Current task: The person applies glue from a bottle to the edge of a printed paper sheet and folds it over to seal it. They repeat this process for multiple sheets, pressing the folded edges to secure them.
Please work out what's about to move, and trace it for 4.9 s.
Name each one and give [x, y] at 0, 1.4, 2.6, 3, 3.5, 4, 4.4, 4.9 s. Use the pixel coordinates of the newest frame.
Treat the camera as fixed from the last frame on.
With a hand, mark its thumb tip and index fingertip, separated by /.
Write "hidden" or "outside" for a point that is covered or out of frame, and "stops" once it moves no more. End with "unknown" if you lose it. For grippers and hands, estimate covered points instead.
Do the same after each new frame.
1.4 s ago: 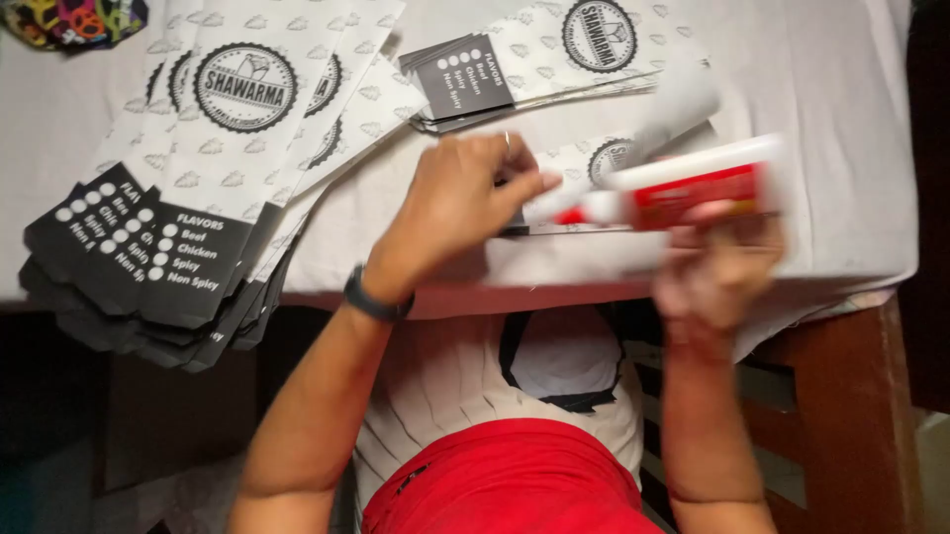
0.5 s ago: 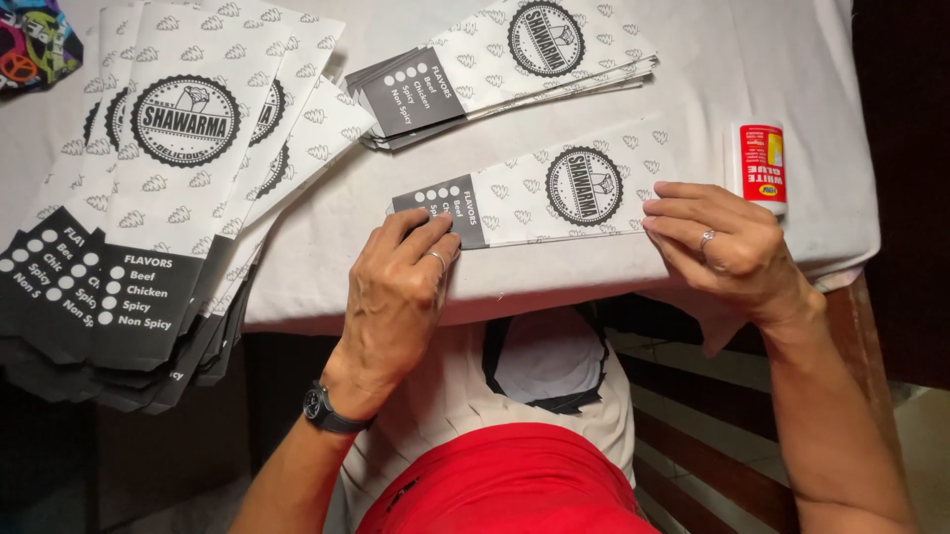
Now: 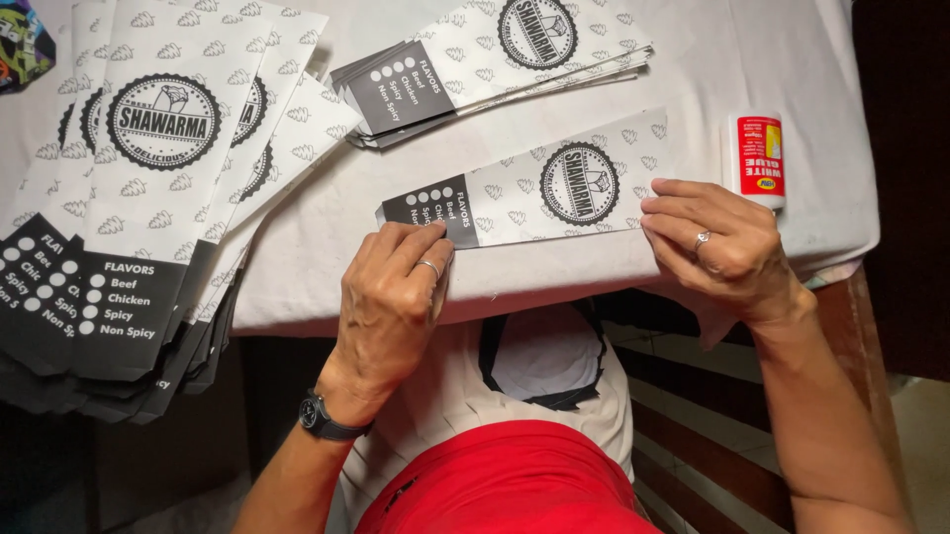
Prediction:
white glue bottle with red label: [758, 166] [758, 166] [760, 172] [876, 198] [765, 215] [799, 199] [725, 205] [498, 220]
printed shawarma paper wrapper: [537, 191] [537, 195] [177, 180] stops
printed shawarma paper wrapper: [497, 52] [497, 52] [560, 195] [563, 195] [561, 193] [564, 181] [562, 178] [562, 161]
left hand: [440, 241]/[445, 244] [511, 248]/[384, 183] [489, 250]/[482, 222] [488, 246]/[492, 233] [489, 230]/[483, 230] [471, 194]/[459, 208] [463, 181]/[451, 210] [448, 187]/[464, 199]
right hand: [647, 222]/[646, 221] [572, 224]/[643, 103] [756, 175]/[772, 154] [868, 210]/[900, 195] [748, 222]/[802, 217] [782, 203]/[841, 206] [712, 211]/[766, 208] [505, 237]/[538, 215]

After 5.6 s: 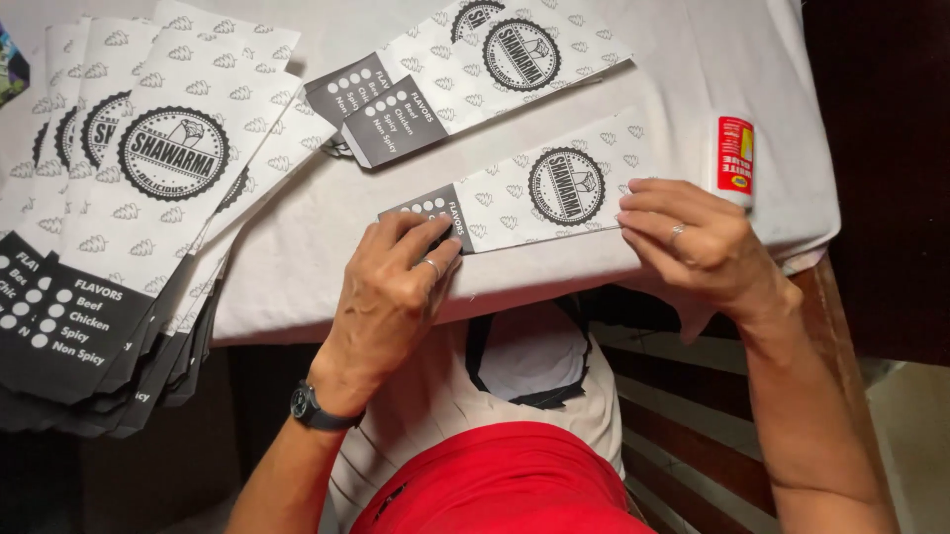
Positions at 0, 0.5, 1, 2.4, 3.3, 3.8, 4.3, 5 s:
white glue bottle with red label: [733, 163] [733, 163] [733, 163] [733, 163] [805, 189] [770, 192] [620, 222] [756, 149]
printed shawarma paper wrapper: [531, 197] [530, 196] [526, 203] [146, 176] [166, 172] stops
printed shawarma paper wrapper: [485, 77] [485, 77] [485, 77] [533, 204] [544, 206] [544, 188] [536, 179] [535, 203]
left hand: [454, 249]/[453, 241] [459, 251]/[454, 245] [457, 266]/[431, 262] [85, 195]/[14, 139] [460, 234]/[452, 246] [449, 210]/[437, 213] [443, 201]/[440, 208] [475, 253]/[469, 255]
right hand: [627, 226]/[622, 215] [627, 218]/[627, 221] [560, 228]/[559, 133] [590, 220]/[564, 212] [782, 198]/[850, 195] [749, 198]/[815, 202] [610, 238]/[663, 215] [752, 145]/[790, 129]

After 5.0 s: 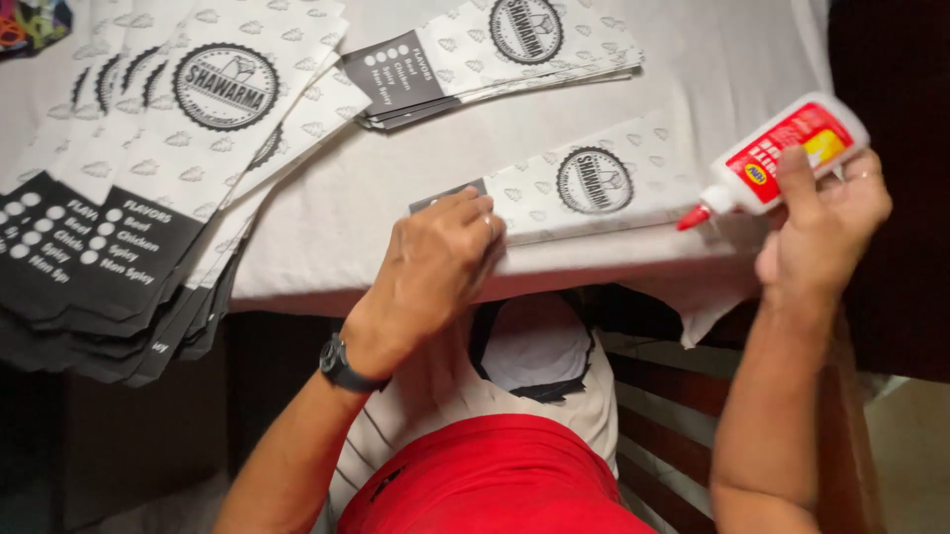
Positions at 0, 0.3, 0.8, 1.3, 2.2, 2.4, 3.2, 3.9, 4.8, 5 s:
white glue bottle with red label: [781, 154] [762, 158] [767, 163] [767, 163] [767, 163] [767, 163] [755, 175] [714, 185] [560, 201] [504, 199]
printed shawarma paper wrapper: [561, 190] [565, 195] [561, 193] [563, 193] [561, 195] [535, 248] [192, 123] stops
printed shawarma paper wrapper: [488, 46] [488, 46] [488, 46] [488, 46] [488, 46] [493, 42] [564, 174] [575, 174] [569, 153] [568, 145]
left hand: [498, 235]/[493, 236] [494, 239]/[497, 235] [497, 240]/[498, 240] [514, 252]/[500, 237] [559, 275]/[531, 176] [491, 274]/[520, 234] [497, 226]/[497, 197] [486, 176]/[474, 179] [474, 158]/[476, 168] [467, 157]/[474, 169]
right hand: [777, 151]/[815, 138] [728, 183]/[734, 175] [662, 214]/[659, 221] [587, 217]/[594, 136] [576, 130]/[600, 43] [560, 89]/[524, 38] [747, 174]/[773, 143] [708, 188]/[759, 179] [550, 218]/[596, 186] [495, 215]/[535, 183]

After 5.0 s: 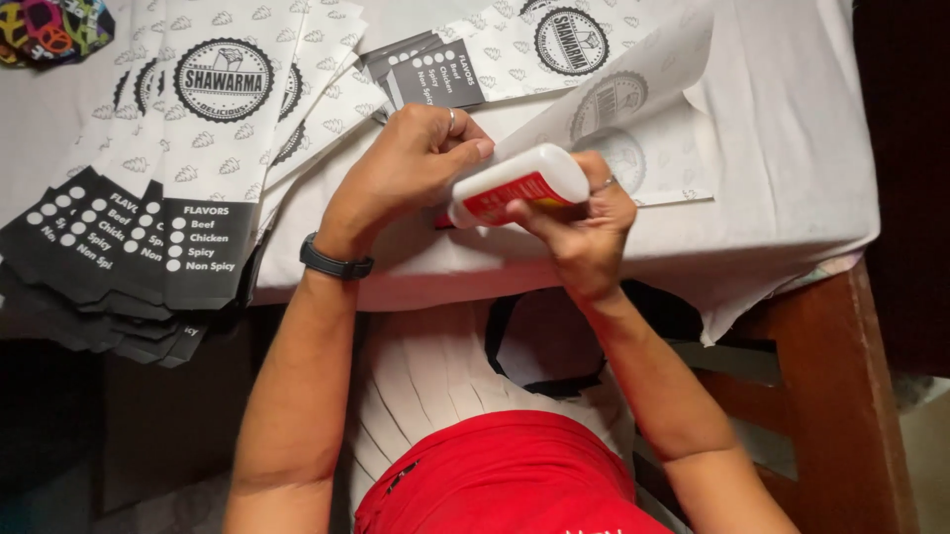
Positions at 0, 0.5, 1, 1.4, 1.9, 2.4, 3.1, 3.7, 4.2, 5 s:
white glue bottle with red label: [515, 190] [784, 160] [786, 152] [786, 152] [786, 152] [786, 152] [781, 150] [886, 165] [752, 175] [580, 193]
printed shawarma paper wrapper: [579, 136] [577, 166] [575, 167] [577, 168] [573, 169] [571, 177] [234, 130] stops
printed shawarma paper wrapper: [534, 53] [534, 53] [534, 53] [534, 53] [534, 53] [534, 53] [534, 53] [575, 172] [586, 158] [578, 136]
left hand: [479, 150]/[486, 162] [513, 213]/[513, 215] [517, 214]/[516, 217] [525, 220]/[520, 210] [553, 207]/[502, 137] [570, 263]/[563, 170] [175, 141]/[141, 99] [512, 208]/[517, 196] [494, 156]/[480, 159] [484, 150]/[480, 160]
right hand: [507, 207]/[547, 174] [766, 146]/[801, 116] [671, 191]/[668, 199] [603, 189]/[605, 117] [607, 196]/[626, 95] [593, 108]/[620, 38] [745, 157]/[772, 123] [891, 165]/[920, 153] [743, 183]/[797, 183] [578, 212]/[624, 195]

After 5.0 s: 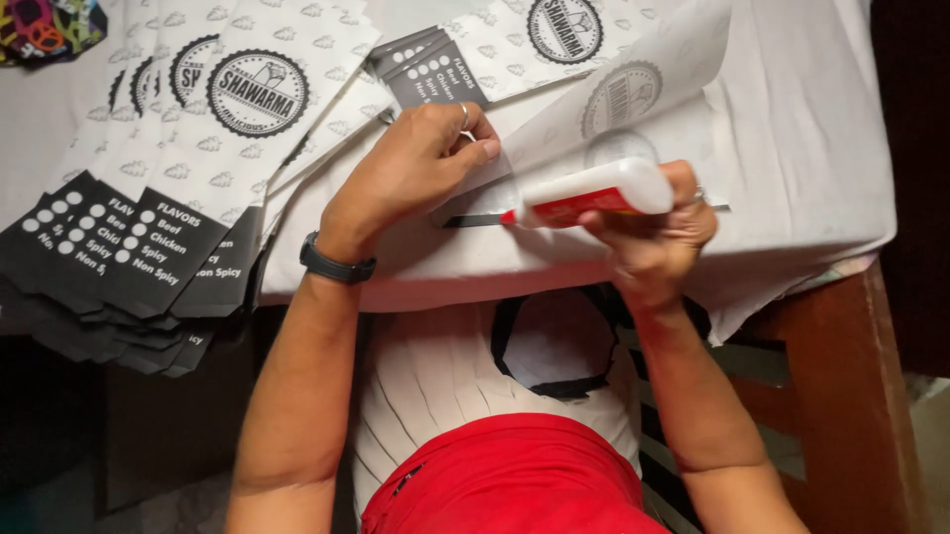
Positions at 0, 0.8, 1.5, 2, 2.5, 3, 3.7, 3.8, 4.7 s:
white glue bottle with red label: [591, 196] [798, 169] [809, 161] [809, 161] [809, 161] [809, 161] [802, 171] [848, 157] [810, 172]
printed shawarma paper wrapper: [586, 133] [583, 170] [586, 168] [584, 173] [583, 170] [530, 219] [225, 123] stops
printed shawarma paper wrapper: [527, 47] [527, 47] [527, 47] [527, 47] [527, 47] [545, 58] [594, 164] [593, 164] [603, 156]
left hand: [491, 149]/[486, 160] [521, 213]/[516, 214] [528, 218]/[523, 214] [543, 206]/[501, 203] [555, 222]/[442, 141] [457, 232]/[462, 177] [522, 222]/[526, 190] [524, 221]/[527, 198] [515, 163]/[497, 169]
right hand: [588, 214]/[635, 196] [787, 156]/[816, 127] [679, 183]/[676, 175] [609, 201]/[635, 102] [607, 207]/[686, 88] [598, 93]/[573, 63] [792, 163]/[824, 131] [831, 161]/[857, 140] [790, 176]/[868, 165]

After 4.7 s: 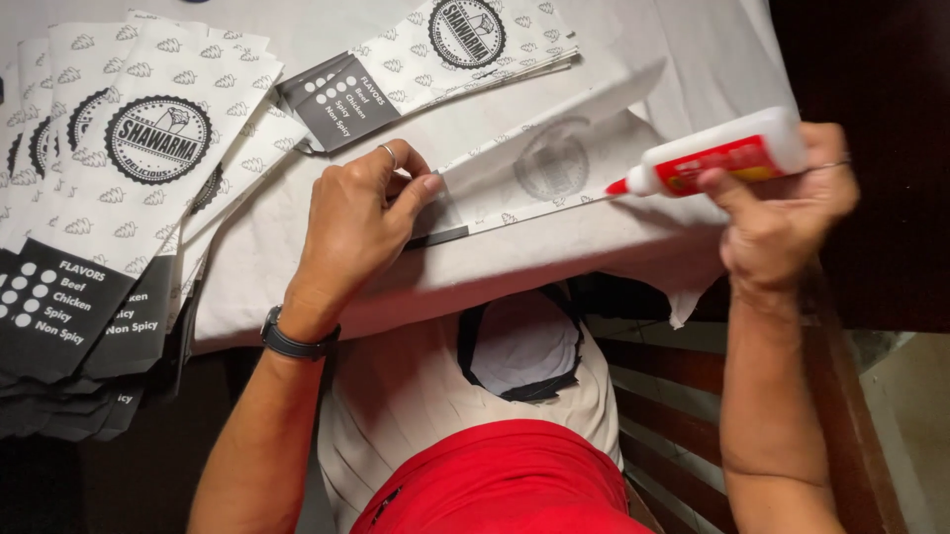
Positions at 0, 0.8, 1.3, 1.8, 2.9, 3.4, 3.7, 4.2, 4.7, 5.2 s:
white glue bottle with red label: [715, 157] [623, 181] [505, 182] [728, 133] [728, 133] [728, 133] [728, 133] [728, 133] [726, 141] [762, 147]
printed shawarma paper wrapper: [525, 163] [513, 154] [508, 140] [516, 176] [520, 172] [517, 176] [513, 176] [457, 252] [123, 183] [120, 177]
printed shawarma paper wrapper: [432, 56] [432, 56] [432, 56] [432, 56] [432, 56] [432, 56] [432, 56] [466, 74] [517, 182] [500, 188]
left hand: [435, 181]/[419, 189] [421, 174]/[411, 185] [421, 180]/[420, 180] [453, 236]/[448, 227] [462, 241]/[454, 228] [516, 206]/[467, 147] [459, 235]/[366, 181] [400, 269]/[413, 221] [95, 209]/[82, 174] [449, 244]/[442, 238]
right hand: [702, 162]/[769, 145] [613, 195]/[669, 170] [519, 188]/[559, 160] [687, 149]/[677, 148] [543, 200]/[540, 108] [550, 209]/[565, 100] [560, 226]/[597, 88] [510, 104]/[477, 88] [707, 153]/[761, 109] [737, 172]/[788, 135]

